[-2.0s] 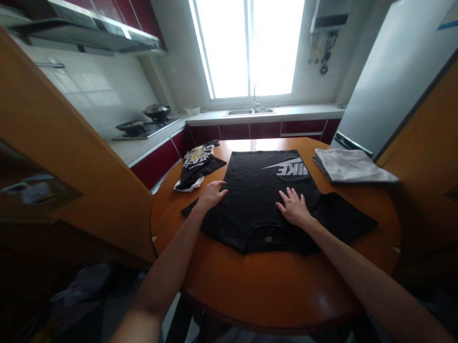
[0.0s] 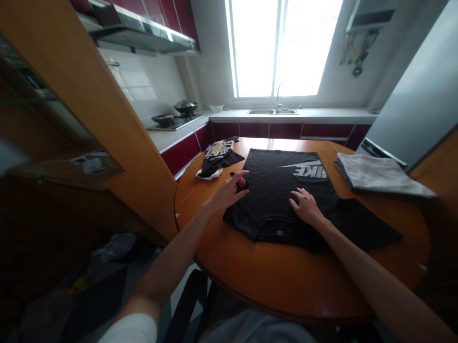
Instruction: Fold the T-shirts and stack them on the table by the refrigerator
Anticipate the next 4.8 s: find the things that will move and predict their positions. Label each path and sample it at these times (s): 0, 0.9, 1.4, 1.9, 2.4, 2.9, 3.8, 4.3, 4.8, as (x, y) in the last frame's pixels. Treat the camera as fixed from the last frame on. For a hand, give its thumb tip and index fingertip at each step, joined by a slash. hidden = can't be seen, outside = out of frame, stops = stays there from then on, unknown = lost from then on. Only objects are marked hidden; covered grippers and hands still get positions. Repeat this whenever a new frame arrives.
left hand: (245, 189)/(247, 173) (254, 200)/(255, 191) (248, 190)/(248, 184) (243, 188)/(243, 180) (239, 181)/(242, 178) (251, 200)/(255, 191) (255, 204)/(257, 191) (253, 198)/(254, 188) (250, 195)/(252, 188)

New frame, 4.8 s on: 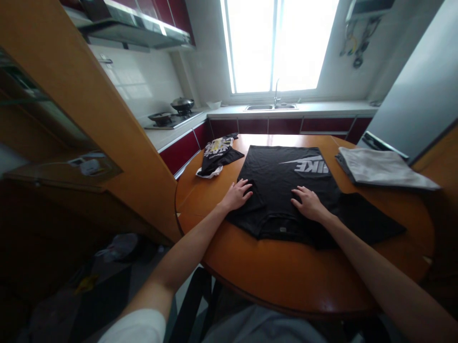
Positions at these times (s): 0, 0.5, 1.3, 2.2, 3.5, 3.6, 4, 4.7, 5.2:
left hand: (252, 192)/(253, 185) (256, 197)/(255, 186) (258, 196)/(257, 184) (265, 205)/(262, 188) unknown

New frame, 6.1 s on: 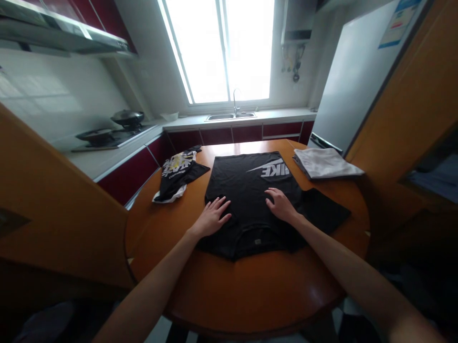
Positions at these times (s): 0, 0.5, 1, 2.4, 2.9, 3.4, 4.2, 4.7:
left hand: (230, 215)/(230, 202) (231, 213)/(231, 201) (221, 204)/(224, 200) stops
right hand: (267, 199)/(264, 192) (267, 199)/(263, 193) (268, 196)/(263, 192) (269, 196)/(264, 192) (269, 196)/(264, 192) (299, 178)/(297, 176) (333, 208)/(338, 208) (297, 189)/(295, 189)

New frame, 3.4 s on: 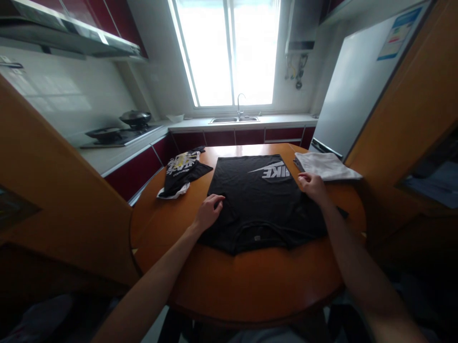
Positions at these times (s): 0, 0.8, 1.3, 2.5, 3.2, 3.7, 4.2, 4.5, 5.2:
left hand: (222, 201)/(226, 199) (223, 201)/(226, 199) (223, 201)/(226, 199) (281, 216)/(283, 218) (301, 203)/(304, 195) stops
right hand: (299, 179)/(297, 177) (331, 210)/(336, 210) (296, 189)/(294, 189) (297, 188)/(298, 193) (300, 186)/(296, 189) stops

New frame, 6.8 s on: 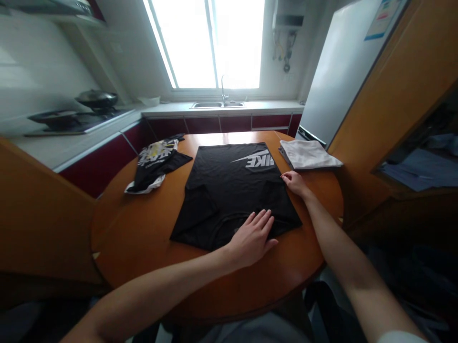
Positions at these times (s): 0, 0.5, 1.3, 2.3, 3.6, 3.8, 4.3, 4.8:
left hand: (279, 241)/(278, 218) (275, 231)/(269, 209) unknown
right hand: (283, 177)/(280, 178) (281, 176)/(281, 179) (293, 219)/(288, 205) (291, 229)/(286, 212) (285, 192)/(286, 179) (272, 188)/(274, 178) (279, 184)/(280, 176) (294, 178)/(291, 176)

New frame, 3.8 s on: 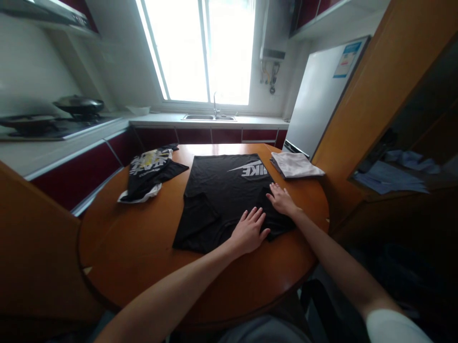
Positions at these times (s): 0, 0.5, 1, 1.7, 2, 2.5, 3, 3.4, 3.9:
left hand: (269, 230)/(267, 214) (271, 229)/(267, 214) (279, 256)/(284, 235) (284, 262)/(289, 247) (283, 262)/(288, 243) (280, 249)/(283, 235) (279, 252)/(281, 237) (280, 254)/(284, 242) (279, 253)/(284, 243)
right hand: (268, 194)/(269, 186) (274, 190)/(274, 184) (287, 185)/(284, 183) (287, 187)/(283, 185) stops

